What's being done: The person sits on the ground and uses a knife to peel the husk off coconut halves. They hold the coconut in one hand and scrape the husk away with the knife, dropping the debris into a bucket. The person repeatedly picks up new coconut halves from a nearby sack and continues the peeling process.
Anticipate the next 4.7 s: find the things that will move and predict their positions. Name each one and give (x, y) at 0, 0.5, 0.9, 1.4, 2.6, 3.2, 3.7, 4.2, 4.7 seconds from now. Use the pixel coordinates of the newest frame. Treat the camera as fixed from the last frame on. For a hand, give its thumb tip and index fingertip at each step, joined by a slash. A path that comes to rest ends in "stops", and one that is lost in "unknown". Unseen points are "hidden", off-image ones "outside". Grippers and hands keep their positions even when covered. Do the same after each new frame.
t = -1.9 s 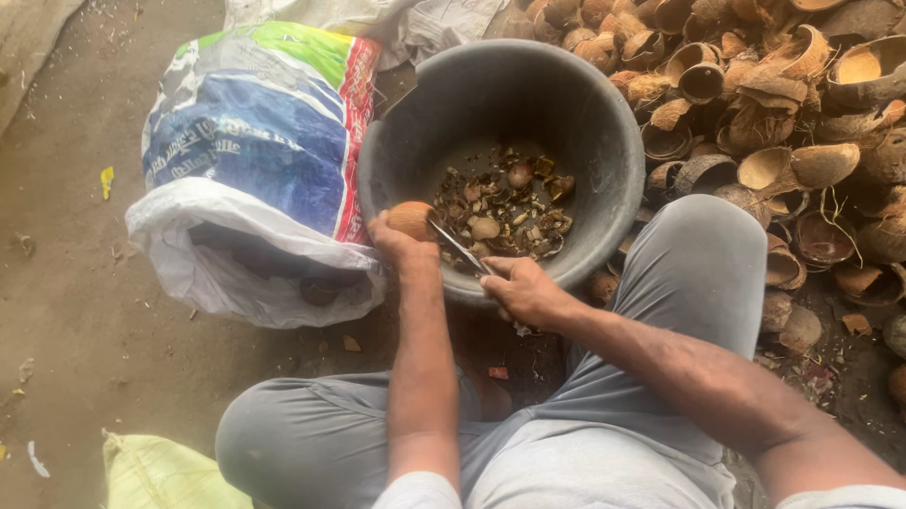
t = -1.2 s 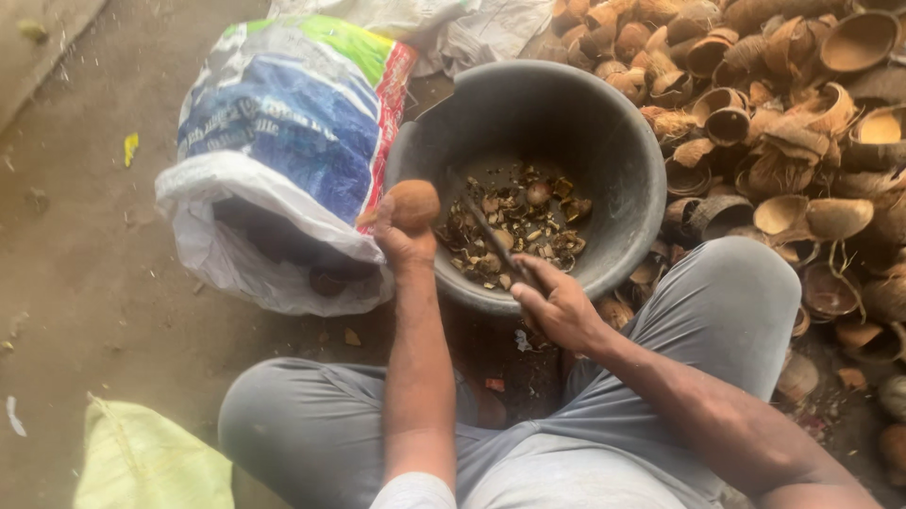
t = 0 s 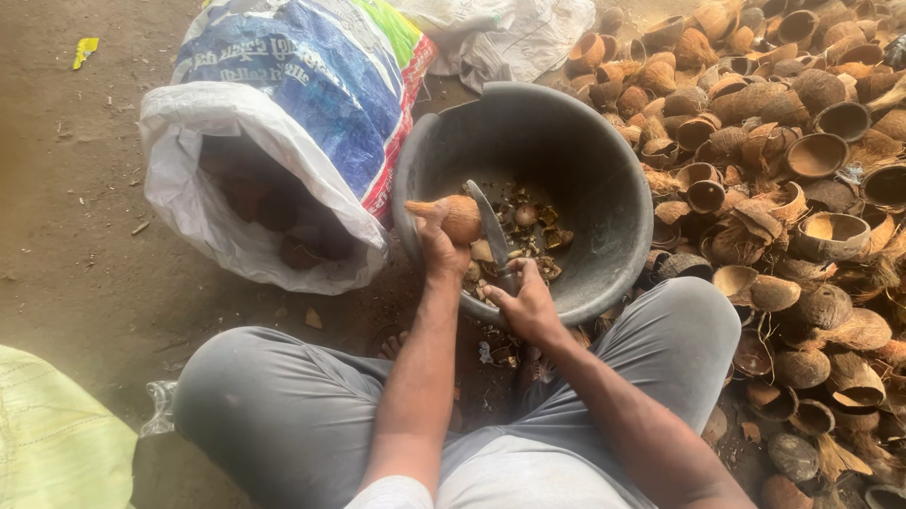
brown coconut half with husk tuft: (454, 218) (462, 217) (452, 209) (483, 230) (459, 212) (457, 222) (458, 209) (490, 219) (470, 216)
dark steel knife: (495, 238) (563, 253) (503, 215) (546, 202) (494, 246) (492, 243) (510, 223) (525, 202) (561, 282)
left hand: (441, 201)/(436, 183) (436, 201)/(439, 192) (430, 194)/(442, 185) (469, 215)/(480, 204) (447, 199)/(453, 192) (434, 199)/(454, 199) (432, 186)/(459, 191) (465, 198)/(481, 200) (430, 203)/(446, 210)
right hand: (485, 286)/(507, 265) (557, 265)/(549, 264) (500, 284)/(512, 264) (506, 247)/(520, 236) (494, 277)/(501, 265) (492, 271)/(498, 266) (500, 277)/(505, 278) (503, 246)/(510, 240) (538, 277)/(532, 271)

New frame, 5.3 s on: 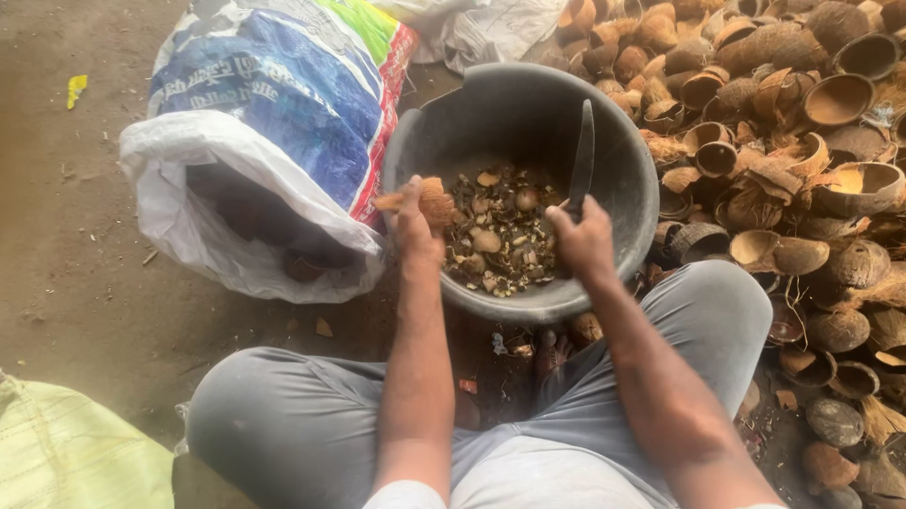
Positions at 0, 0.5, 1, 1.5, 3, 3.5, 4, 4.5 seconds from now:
brown coconut half with husk tuft: (428, 202) (442, 218) (451, 219) (446, 217) (450, 214) (447, 240) (463, 244) (473, 241)
dark steel knife: (582, 173) (515, 173) (488, 197) (546, 172) hidden (487, 282) stops
broken coconut shell fragment: (488, 178) (488, 178) (490, 145) hidden hidden (737, 137) stops
left hand: (416, 181)/(411, 184) (435, 198)/(437, 199) (440, 199)/(450, 202) (418, 197)/(452, 198) (421, 192)/(454, 188) (422, 220)/(447, 204) (448, 221)/(463, 214) (467, 225)/(477, 226)
right hand: (554, 210)/(560, 218) (520, 194)/(526, 193) (509, 216)/(503, 196) (552, 189)/(562, 183) (680, 205)/(683, 198) (532, 306)/(504, 275) (524, 310)/(506, 288) (515, 308)/(512, 305)

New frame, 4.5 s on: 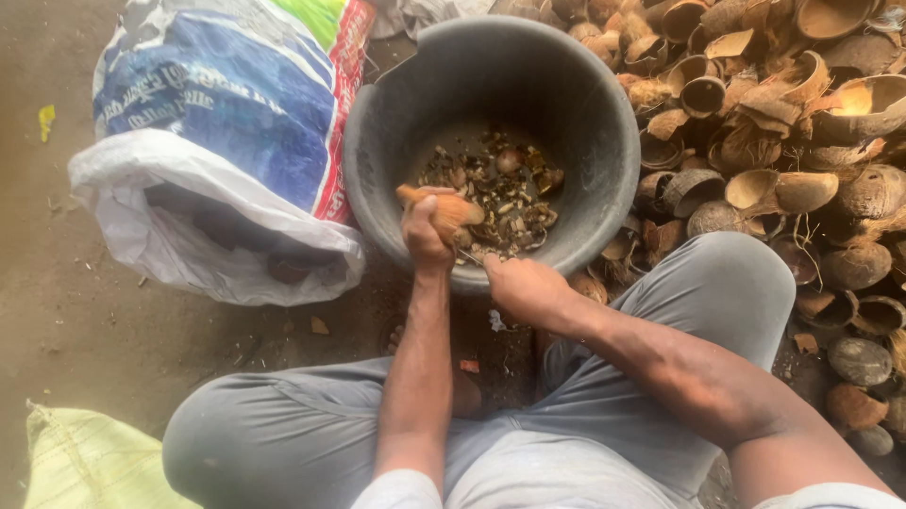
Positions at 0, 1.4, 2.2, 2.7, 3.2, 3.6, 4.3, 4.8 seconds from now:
brown coconut half with husk tuft: (449, 213) (434, 212) (416, 203) (428, 201) (416, 178) (411, 204) (430, 208) (431, 210)
dark steel knife: (474, 257) (467, 250) (456, 247) (452, 235) (462, 225) (457, 243) (457, 251) (449, 246)
left hand: (438, 198)/(450, 197) (418, 194)/(427, 181) (386, 186)/(400, 178) (408, 192)/(420, 188) (389, 183)/(405, 169) (384, 186)/(405, 175) (409, 187)/(424, 184) (405, 192)/(419, 188)
right hand: (502, 277)/(500, 274) (516, 272)/(483, 238) (500, 270)/(477, 242) (481, 262)/(464, 227) (495, 243)/(482, 234) (503, 263)/(474, 236) (502, 278)/(472, 239) (481, 279)/(461, 235)

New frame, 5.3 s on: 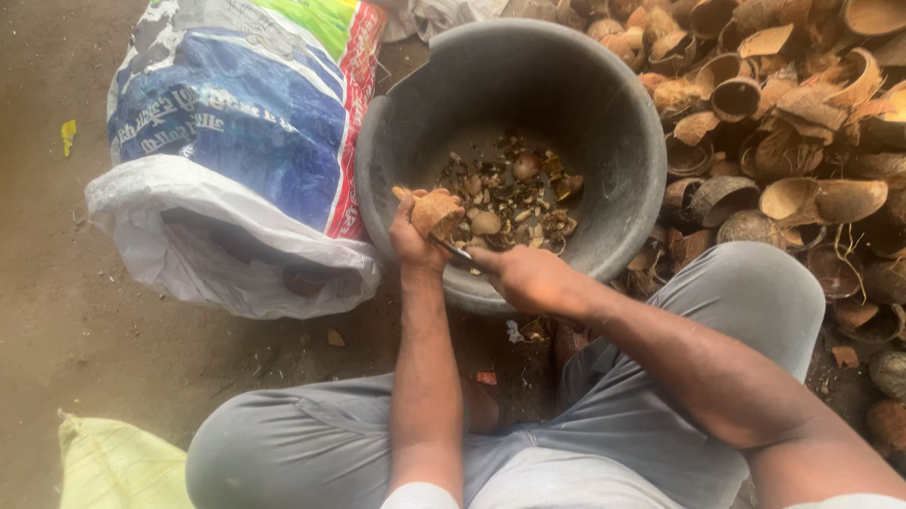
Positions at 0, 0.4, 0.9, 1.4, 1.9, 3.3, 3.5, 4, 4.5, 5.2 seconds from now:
brown coconut half with husk tuft: (435, 213) (445, 216) (447, 221) (439, 225) (423, 211) (432, 221) (439, 224) (442, 217) (446, 226) (451, 226)
left hand: (403, 196)/(423, 191) (413, 199)/(434, 194) (429, 194)/(452, 194) (419, 201)/(432, 199) (390, 191)/(406, 187) (410, 192)/(416, 190) (424, 196)/(430, 194) (412, 208)/(426, 207) (422, 195)/(442, 197) (427, 210)/(434, 212)
right hand: (493, 274)/(468, 245) (500, 278)/(480, 239) (489, 269)/(465, 237) (502, 277)/(467, 238) (504, 266)/(476, 230) (516, 269)/(469, 239) (512, 278)/(472, 243) (496, 270)/(469, 241) (508, 274)/(471, 243) (491, 271)/(471, 239)

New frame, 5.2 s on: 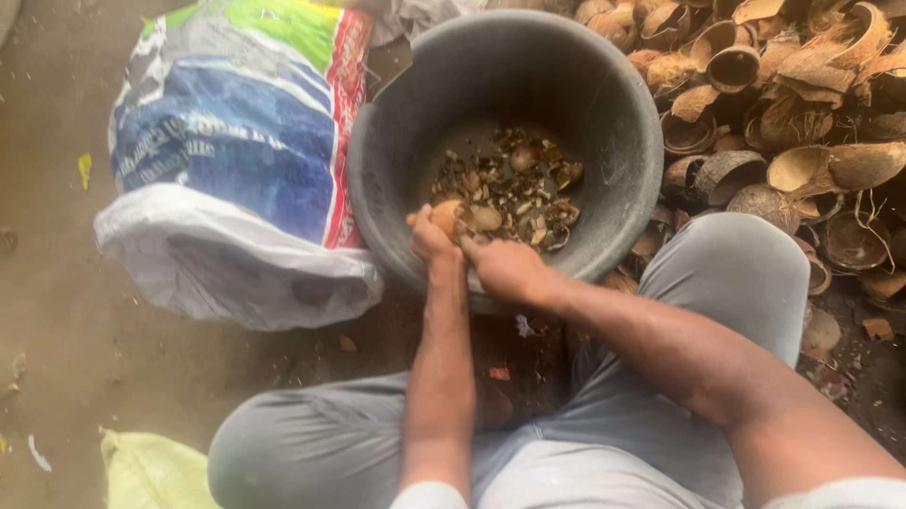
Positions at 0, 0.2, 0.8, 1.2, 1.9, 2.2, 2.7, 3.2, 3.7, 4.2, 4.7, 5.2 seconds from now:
brown coconut half with husk tuft: (449, 219) (447, 211) (437, 206) (429, 202) (434, 214) (426, 216) (438, 215) (426, 213) (429, 218) (437, 222) (432, 210) (440, 208)
dark steel knife: (464, 238) (464, 241) (456, 231) (463, 243) (452, 243) (453, 241) (456, 242) (463, 215) (464, 226) (464, 224) (464, 231) (457, 234)
left hand: (423, 204)/(431, 206) (420, 195)/(428, 198) (417, 188)/(425, 183) (405, 192)/(409, 193) (414, 192)/(423, 182) (396, 194)/(413, 190) (416, 197)/(435, 192) (402, 193)/(429, 187) (408, 195)/(431, 193) (421, 195)/(447, 199) (410, 183)/(433, 177) (411, 193)/(430, 190)
right hand: (488, 263)/(467, 231) (468, 259)/(457, 231) (492, 252)/(465, 226) (469, 248)/(462, 228) (488, 263)/(458, 237) (494, 256)/(461, 230) (483, 268)/(458, 234) (488, 238)/(475, 226) (475, 250)/(463, 222) (495, 239)/(465, 221) (501, 246)/(469, 222) (467, 269)/(457, 229)

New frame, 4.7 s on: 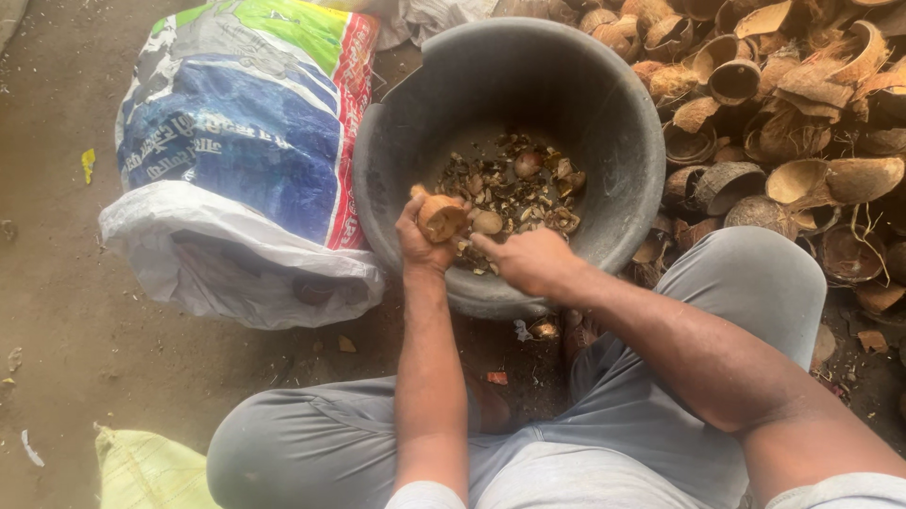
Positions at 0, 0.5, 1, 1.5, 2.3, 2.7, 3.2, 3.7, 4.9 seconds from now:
brown coconut half with husk tuft: (440, 218) (448, 216) (435, 216) (439, 220) (437, 218) (438, 214) (432, 214) (415, 208) (402, 212)
dark steel knife: (471, 239) (465, 242) (462, 238) (459, 240) (470, 233) (466, 238) (470, 226) (467, 241) (499, 222)
left hand: (420, 190)/(442, 186) (420, 201)/(439, 198) (407, 199)/(430, 188) (407, 213)/(435, 201) (404, 203)/(428, 192) (405, 210)/(440, 197) (398, 205)/(420, 191) (377, 196)/(394, 180) (360, 216)/(396, 186)
right hand: (508, 255)/(477, 230) (474, 276)/(464, 237) (491, 263)/(466, 231) (476, 271)/(463, 239) (496, 263)/(475, 230) (479, 266)/(468, 230) (500, 253)/(482, 221) (505, 263)/(486, 236) (517, 245)/(517, 242)

